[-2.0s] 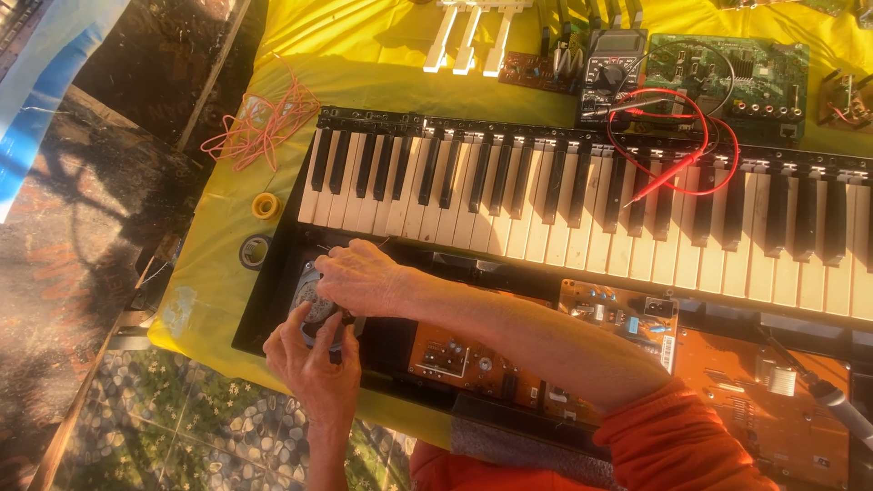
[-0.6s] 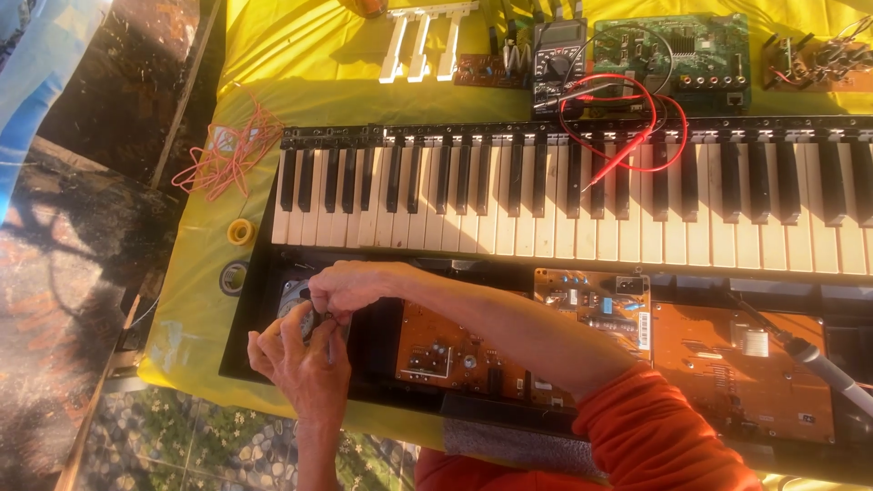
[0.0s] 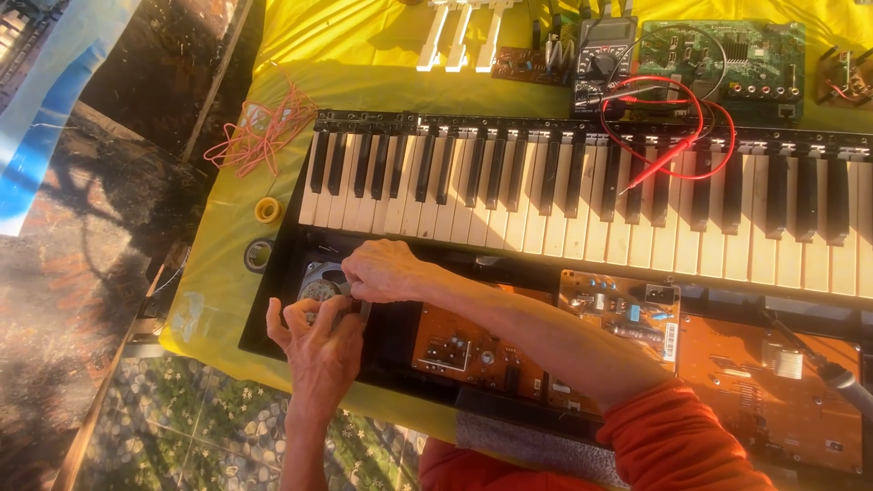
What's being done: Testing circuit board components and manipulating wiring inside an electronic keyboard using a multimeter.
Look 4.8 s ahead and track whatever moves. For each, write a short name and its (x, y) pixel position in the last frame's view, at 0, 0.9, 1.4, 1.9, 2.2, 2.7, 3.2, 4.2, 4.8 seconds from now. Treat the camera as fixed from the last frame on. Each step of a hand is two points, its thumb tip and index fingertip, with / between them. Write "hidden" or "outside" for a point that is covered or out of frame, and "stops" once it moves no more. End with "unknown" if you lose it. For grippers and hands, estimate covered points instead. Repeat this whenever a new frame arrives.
short thin red wire with black sleeve: hidden (329, 318) (287, 330) (318, 276) (340, 272) (376, 332) (352, 330) (321, 295) (313, 260)
left hand: (356, 316)/(358, 326) (352, 320)/(351, 321) (275, 342)/(276, 347) (288, 274)/(301, 271) (328, 265)/(340, 277) (416, 361)/(416, 361) (370, 360)/(372, 352) (315, 261)/(322, 272) (306, 255)/(315, 269)
right hand: (358, 287)/(364, 287) (359, 289)/(357, 287) (362, 287)/(369, 289) (353, 303)/(361, 296) (364, 296)/(375, 293) (360, 309)/(360, 294) (362, 300)/(371, 302) (342, 320)/(348, 315) (350, 314)/(357, 310)

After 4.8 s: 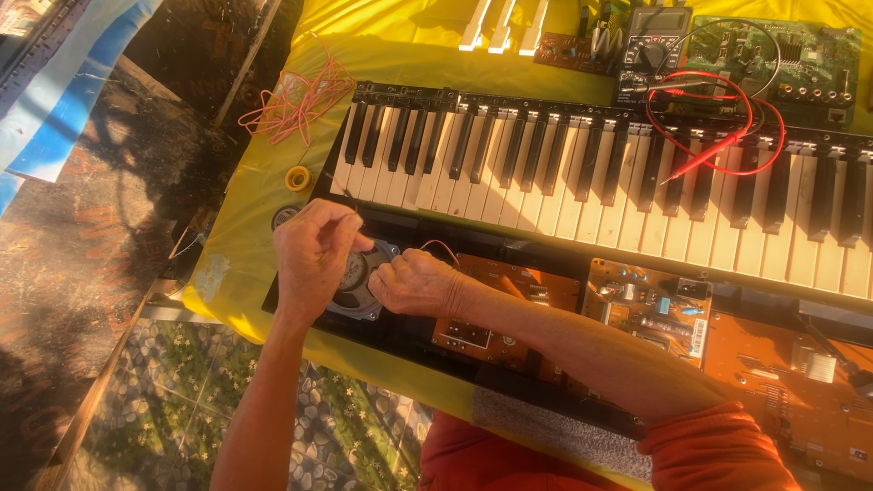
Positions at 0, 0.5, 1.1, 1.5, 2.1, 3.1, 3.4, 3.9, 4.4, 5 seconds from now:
short thin red wire with black sleeve: (357, 222) (327, 287) (342, 324) (353, 295) (372, 248) (358, 219) (358, 220) (504, 216) (679, 246) (721, 286)
left hand: (351, 216)/(358, 231) (329, 295)/(338, 305) (338, 327)/(347, 338) (431, 340)/(437, 340) (377, 259)/(381, 267) (390, 302)/(383, 300) (393, 302)/(383, 289) (472, 307)/(476, 298) (611, 334)/(606, 320) (683, 299)/(701, 304)
right hand: (380, 285)/(387, 282) (388, 271)/(389, 275) (384, 266)/(387, 280) (364, 275)/(382, 282) (371, 275)/(400, 273) (360, 260)/(385, 263) (356, 246)/(368, 255) (475, 280)/(477, 283) (686, 236)/(683, 242) (749, 282)/(761, 266)

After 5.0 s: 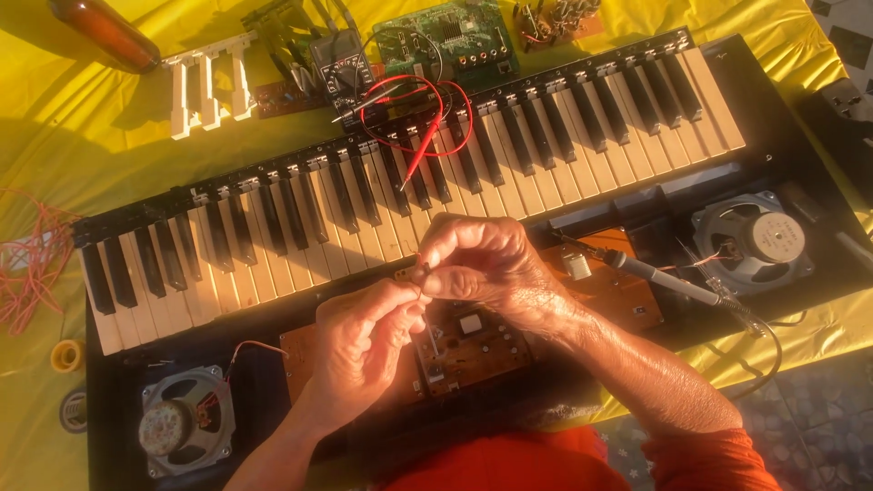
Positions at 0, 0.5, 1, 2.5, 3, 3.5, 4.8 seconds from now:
short thin red wire with black sleeve: (420, 289) (435, 278) (447, 276) (342, 368) (314, 364) (346, 317) (391, 358)
left hand: (413, 308)/(428, 304) (434, 305)/(438, 311) (442, 309)/(445, 313) (348, 393)/(310, 412) (333, 363)/(356, 357) (369, 323)/(395, 332) (263, 351)/(309, 391)
right hand: (426, 283)/(420, 269) (438, 271)/(442, 259) (450, 247)/(457, 238) outside/(866, 350) (728, 417)/(733, 408) outside (553, 260)/(539, 249)

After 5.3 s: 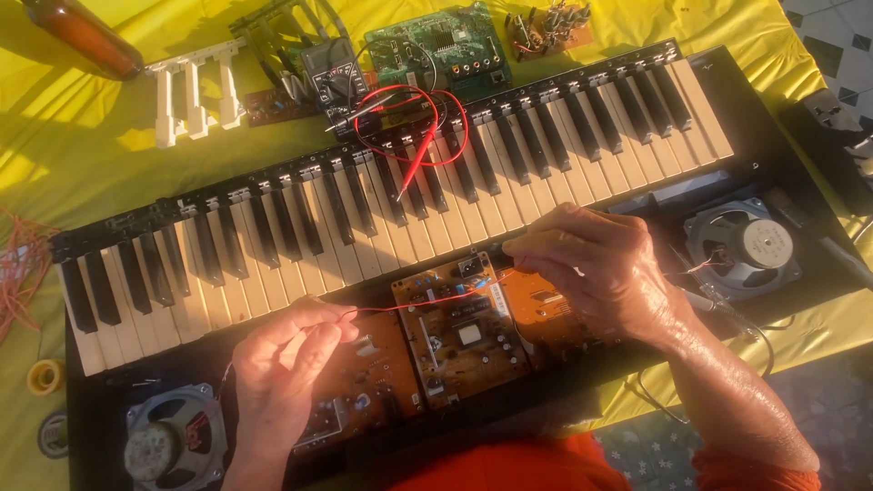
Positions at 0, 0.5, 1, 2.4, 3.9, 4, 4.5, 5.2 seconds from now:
short thin red wire with black sleeve: (375, 308) (411, 274) (422, 264) (422, 256) (436, 272) (438, 274) (439, 267) (438, 260)
left hand: (333, 327)/(347, 313) (383, 300)/(384, 298) (394, 298)/(396, 296) (397, 289)/(397, 289) (379, 288)/(385, 298) (373, 287)/(384, 299) (379, 288)/(384, 310) (340, 278)/(352, 280)
right hand: (519, 249)/(512, 245) (465, 216)/(473, 221) (466, 222)/(472, 227) (451, 252)/(454, 246) (473, 231)/(475, 230) (477, 233)/(476, 231) (480, 238)/(476, 239) (501, 236)/(497, 232)

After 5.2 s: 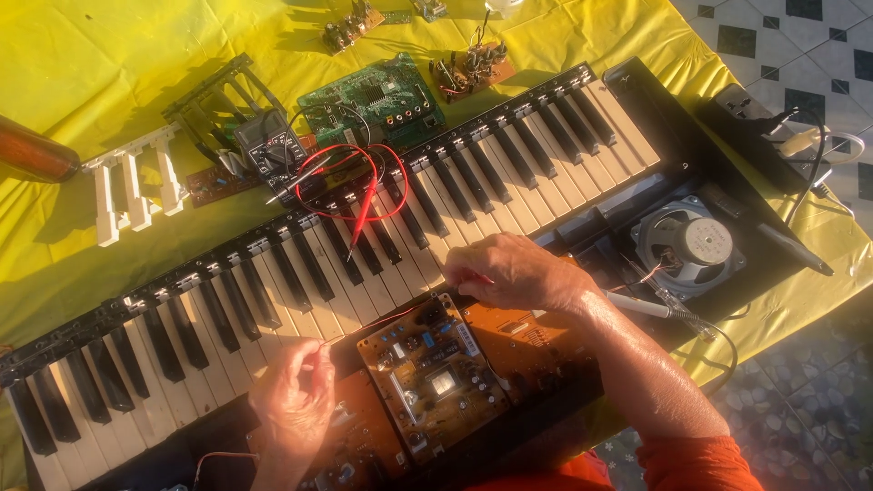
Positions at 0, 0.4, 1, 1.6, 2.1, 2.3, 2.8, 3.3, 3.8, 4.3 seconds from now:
short thin red wire with black sleeve: (402, 312) (401, 311) (418, 352) (407, 347) (424, 334) (410, 330) (423, 313) (426, 299) (424, 296) (430, 292)
left hand: (307, 347)/(319, 349) (315, 344)/(316, 349) (334, 359)/(342, 353) (343, 360)/(347, 354) (373, 376)/(358, 343) (413, 369)/(389, 320) (412, 310)/(407, 331) (411, 296)/(412, 307) (417, 333)/(415, 306) (412, 330)/(420, 299)
right hand: (461, 277)/(455, 276) (467, 277)/(466, 280) (476, 317)/(469, 306) (458, 318)/(452, 326) (452, 319)/(449, 311) (430, 326)/(424, 318) (431, 310)/(437, 316) (435, 299)/(441, 302) (444, 273)/(456, 286) (443, 279)/(450, 285)

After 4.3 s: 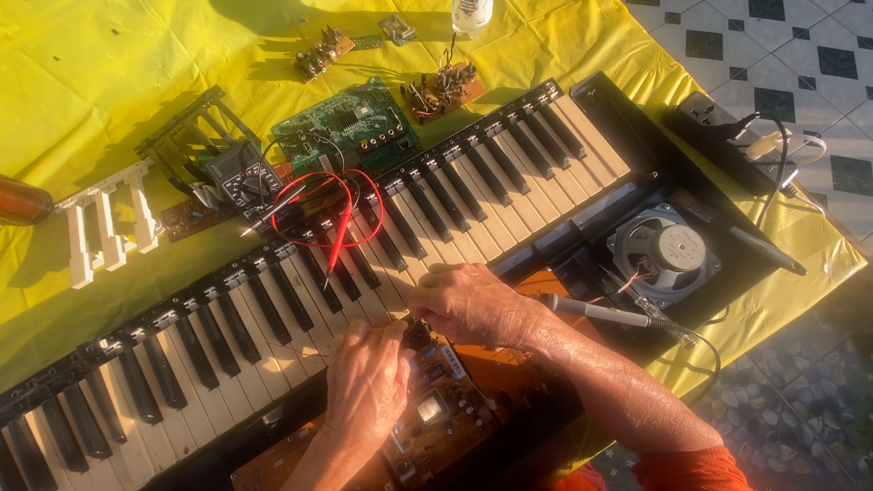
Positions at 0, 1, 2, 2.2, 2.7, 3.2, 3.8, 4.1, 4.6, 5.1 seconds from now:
short thin red wire with black sleeve: (408, 318) (416, 342) (420, 362) (420, 366) (418, 346) (425, 359) (418, 368) (420, 369) (413, 360) (412, 352)
left hand: (393, 356)/(398, 325) (397, 354)/(397, 349) (399, 369)/(396, 376) (408, 376)/(394, 378) (412, 379)/(395, 372) (410, 373)/(397, 367) (394, 363)/(393, 369) (393, 360)/(391, 370) (396, 365)/(390, 364) (391, 363)/(389, 345)
right hand: (419, 305)/(426, 310) (440, 326)/(435, 335) (426, 344)/(434, 349) (425, 341)/(436, 346) (432, 329)/(441, 335) (440, 334)/(442, 342) (433, 329)/(442, 341) (433, 332)/(438, 342) (445, 336)/(445, 347) (421, 356)/(441, 345)

